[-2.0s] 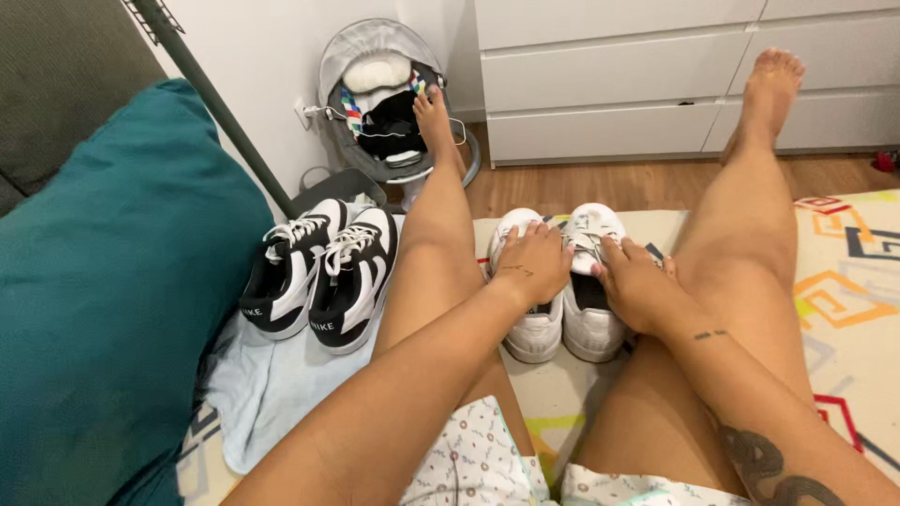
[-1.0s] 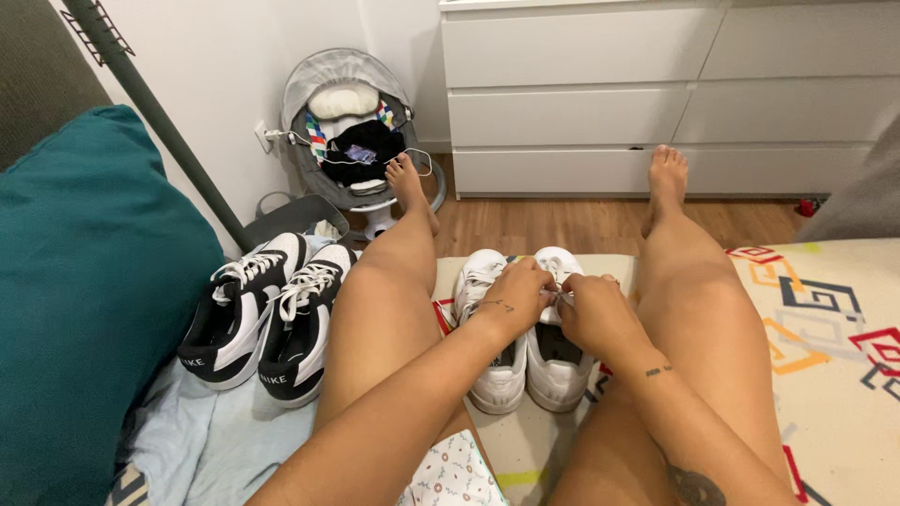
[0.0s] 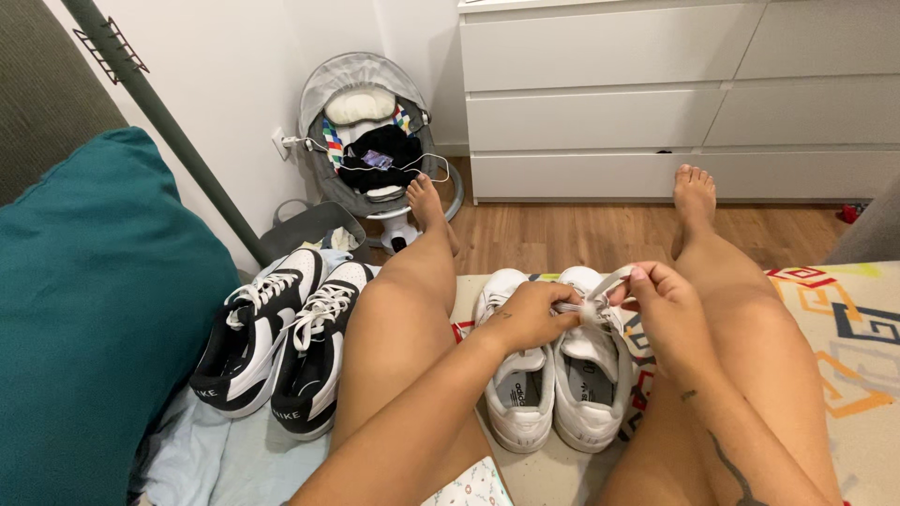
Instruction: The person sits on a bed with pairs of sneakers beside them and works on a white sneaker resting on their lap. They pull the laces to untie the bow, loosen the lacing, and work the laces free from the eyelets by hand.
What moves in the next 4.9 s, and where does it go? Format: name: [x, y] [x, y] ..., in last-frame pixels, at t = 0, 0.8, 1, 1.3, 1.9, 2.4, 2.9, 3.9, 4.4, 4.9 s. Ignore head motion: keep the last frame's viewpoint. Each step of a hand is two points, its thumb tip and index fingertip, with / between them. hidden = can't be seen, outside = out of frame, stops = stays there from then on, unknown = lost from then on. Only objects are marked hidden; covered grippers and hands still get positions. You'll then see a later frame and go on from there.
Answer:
white shoelace: [596, 297] [591, 280] [595, 247] [580, 240] [572, 312] [577, 309] [570, 305] [575, 303] [583, 304] [595, 292]
left hand: [579, 318]/[578, 306] [588, 259]/[592, 248] [558, 251]/[545, 237] [494, 228]/[488, 234] [568, 328]/[563, 311] [568, 327]/[566, 307] [572, 321]/[565, 306] [570, 320]/[566, 308] [566, 320]/[567, 311] [562, 321]/[558, 318]
right hand: [638, 268]/[621, 280] [599, 299]/[594, 288] [654, 241]/[643, 253] [710, 219]/[724, 236] [580, 325]/[578, 315] [583, 314]/[583, 309] [578, 310]/[579, 307] [590, 319]/[583, 316] [599, 319]/[617, 316] [641, 256]/[642, 258]

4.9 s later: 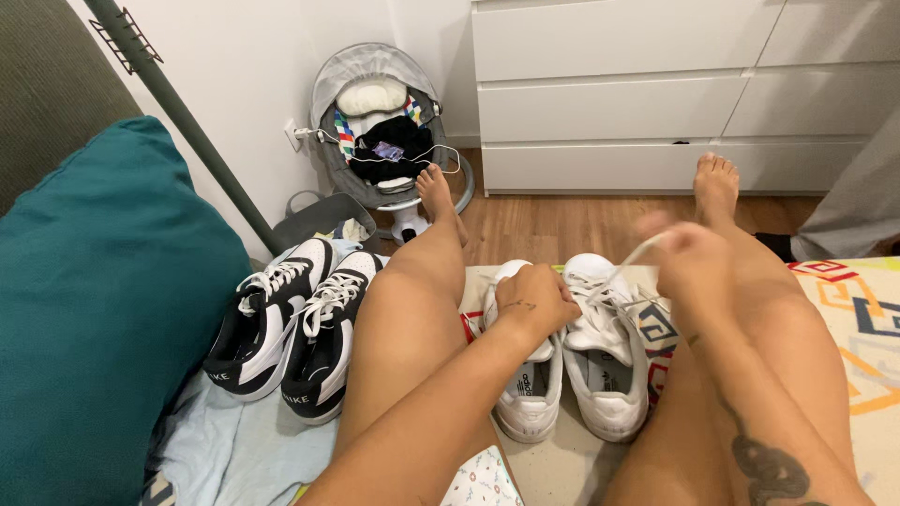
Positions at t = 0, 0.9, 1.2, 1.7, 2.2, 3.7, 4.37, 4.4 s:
white sneaker: [602, 349] [608, 357] [607, 359] [602, 365] [610, 365] [599, 369] stops
white shoelace: [605, 284] [613, 308] [630, 304] [609, 313] [615, 296] [588, 298] [619, 321] [617, 321]
left hand: [570, 312]/[566, 309] [575, 316]/[586, 316] [579, 296]/[585, 290] [586, 281]/[574, 293] [581, 281]/[581, 291] [588, 276]/[590, 291] [582, 290]/[569, 305] [584, 283]/[572, 301]
right hand: [654, 249]/[655, 251] [656, 294]/[663, 289] [671, 232]/[700, 217] [667, 336]/[707, 328] [631, 232]/[634, 248] [589, 307]/[588, 304] [690, 267]/[692, 261] [682, 283]/[677, 267]

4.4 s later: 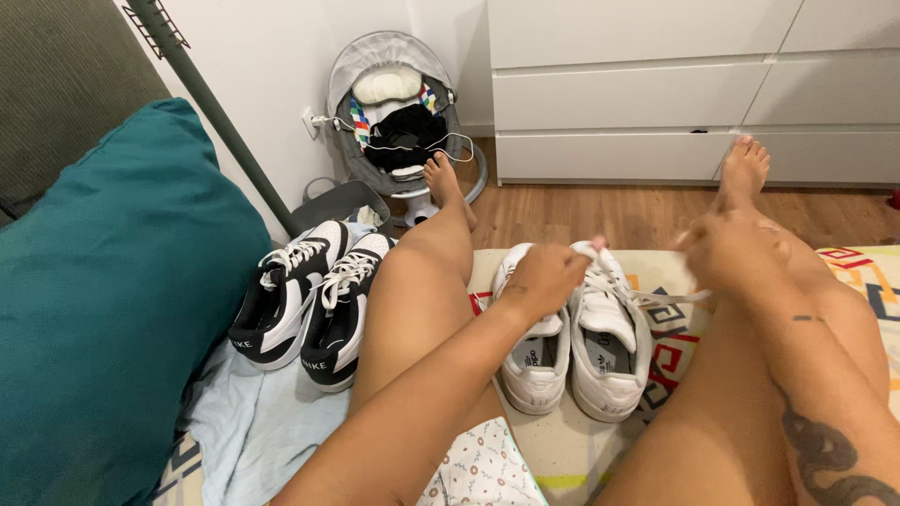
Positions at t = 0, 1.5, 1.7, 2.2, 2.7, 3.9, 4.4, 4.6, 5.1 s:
white sneaker: [607, 333] [613, 337] [612, 337] [620, 333] [619, 335] [627, 338] stops
white sneaker: [533, 335] [533, 335] [533, 335] [533, 335] [533, 328] [495, 324] [509, 318] stops
white shoelace: [626, 295] [607, 272] [614, 291] [611, 285] [594, 291] [596, 289] [614, 277] [609, 284] [607, 276]
left hand: [593, 255]/[581, 274] [611, 268]/[616, 266] [599, 303]/[599, 288] [587, 311]/[603, 299] [522, 312]/[531, 273] [535, 317]/[515, 317] [630, 332]/[599, 286] [622, 331]/[592, 299] [598, 298]/[590, 300]
right hand: [692, 258]/[689, 243] [625, 298]/[650, 264] [642, 308]/[647, 310] [647, 301]/[660, 288] [650, 296]/[657, 287] [633, 293]/[609, 277] [626, 291]/[628, 274] [618, 295]/[617, 284] [616, 289]/[608, 272]

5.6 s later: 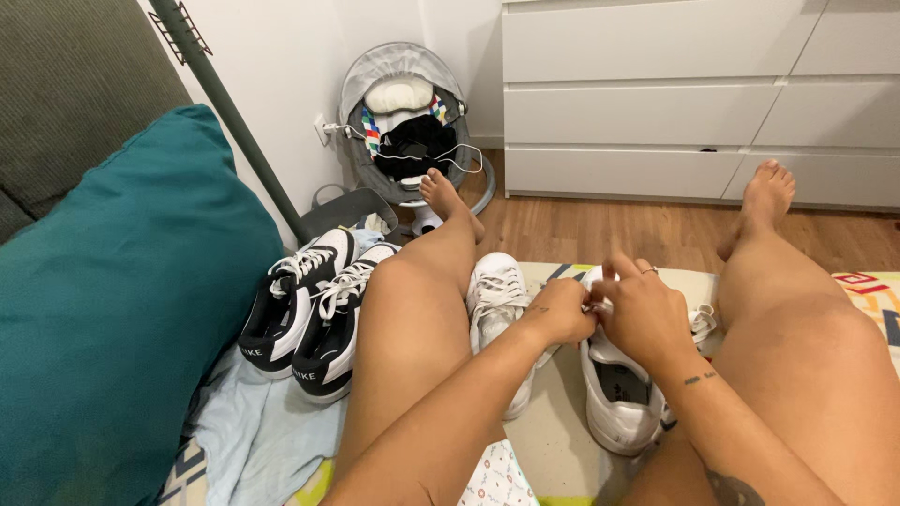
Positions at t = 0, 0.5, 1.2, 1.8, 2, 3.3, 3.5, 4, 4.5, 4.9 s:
white sneaker: [620, 365] [631, 366] [642, 367] [653, 371] [659, 375] [671, 379] [677, 378] [698, 384] [703, 387] [691, 383]
white shoelace: [596, 298] [618, 293] [654, 312] [643, 298] [657, 295] [659, 298] [660, 306] [729, 332] [708, 322] [694, 316]
left hand: [590, 316]/[591, 315] [599, 319]/[598, 318] [603, 320]/[601, 334] [618, 322]/[616, 331] [621, 323]/[616, 336] [635, 325]/[634, 327] [625, 328]/[626, 335] [673, 331]/[687, 326] [722, 327]/[704, 317] [685, 305]/[681, 295]
right hand: [604, 313]/[595, 304] [634, 298]/[634, 283] [707, 255]/[705, 256] [682, 286]/[675, 276] [690, 259]/[682, 273] [674, 275]/[668, 292] [701, 300]/[721, 304] [808, 242]/[834, 228] [723, 338]/[734, 335] [717, 338]/[747, 327]

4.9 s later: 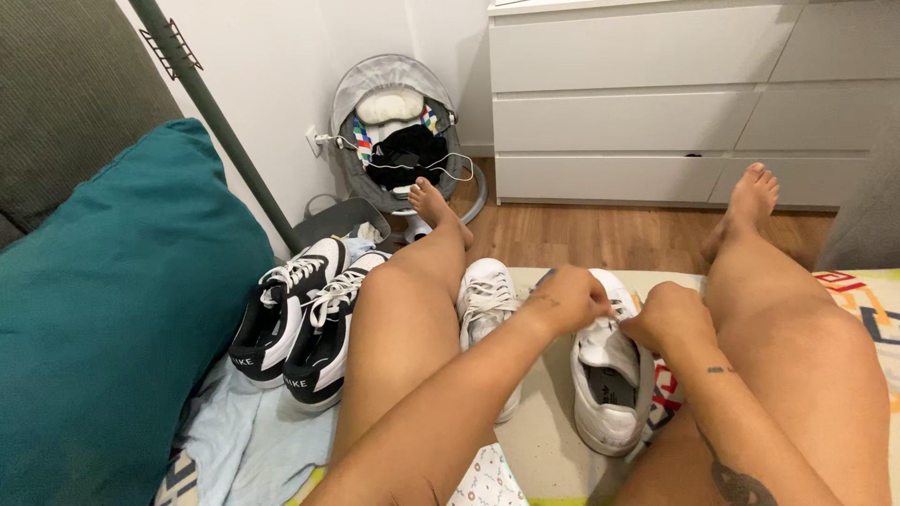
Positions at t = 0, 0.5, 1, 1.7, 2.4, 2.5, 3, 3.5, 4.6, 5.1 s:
white sneaker: [609, 364] [611, 362] [577, 357] [545, 348] [530, 341] [529, 342] [518, 342] [489, 328] stops
white shoelace: [616, 311] [603, 293] [556, 289] [513, 277] [482, 261] [484, 260] [499, 291] [481, 285] [470, 291] [479, 291]
left hand: [602, 301]/[602, 293] [602, 296]/[597, 267] [541, 255]/[531, 247] [467, 222]/[479, 215] [471, 236]/[456, 236] [467, 228]/[456, 238] [492, 265]/[476, 258] [477, 272]/[471, 268] [451, 282]/[437, 262] [476, 297]/[473, 292]
right hand: [627, 327]/[653, 318] [632, 330]/[652, 323] [604, 330]/[616, 317] [568, 321]/[579, 312] [547, 312]/[561, 307] [546, 315]/[559, 308] [537, 315]/[548, 309] [503, 307]/[516, 301] [486, 297]/[487, 288] [478, 297]/[477, 292]

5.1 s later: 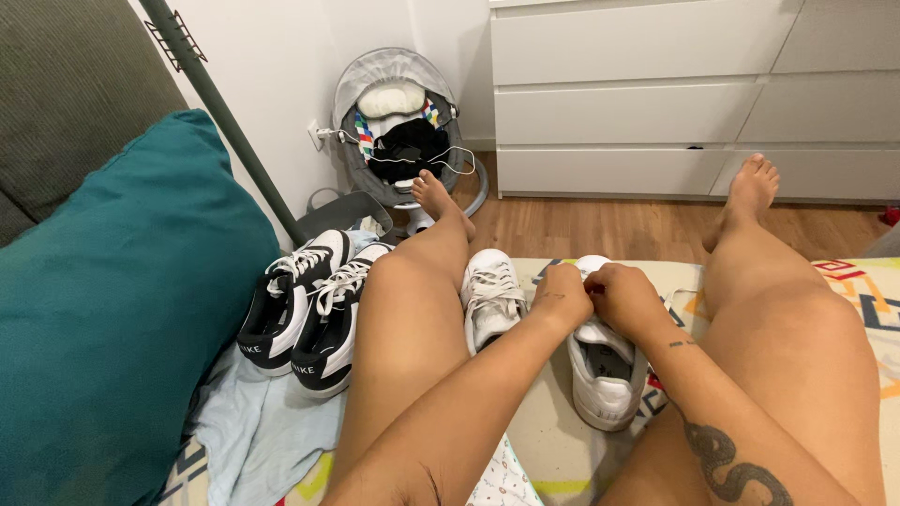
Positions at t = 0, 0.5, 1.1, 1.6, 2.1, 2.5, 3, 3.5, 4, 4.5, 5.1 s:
white shoelace: [591, 288] [597, 280] [596, 274] [592, 293] [595, 289] [597, 278] [602, 301] [638, 314] [628, 310] [644, 324] [623, 286]
left hand: [585, 297]/[577, 290] [576, 293]/[578, 287] [573, 302]/[573, 295] [574, 298]/[571, 302] [570, 298]/[570, 303] [572, 301]/[570, 301] [566, 299]/[568, 302] [582, 307]/[595, 306] [611, 320]/[616, 313] [607, 304]/[607, 302] [605, 321]/[600, 284]
right hand: [592, 296]/[587, 289] [608, 273]/[613, 274] [615, 231]/[598, 254] [599, 311]/[617, 305] [596, 310]/[628, 291] [595, 258]/[594, 268] [601, 291]/[613, 293] [660, 275]/[707, 242] [632, 319]/[639, 314] [630, 297]/[640, 326] [630, 259]/[626, 251]

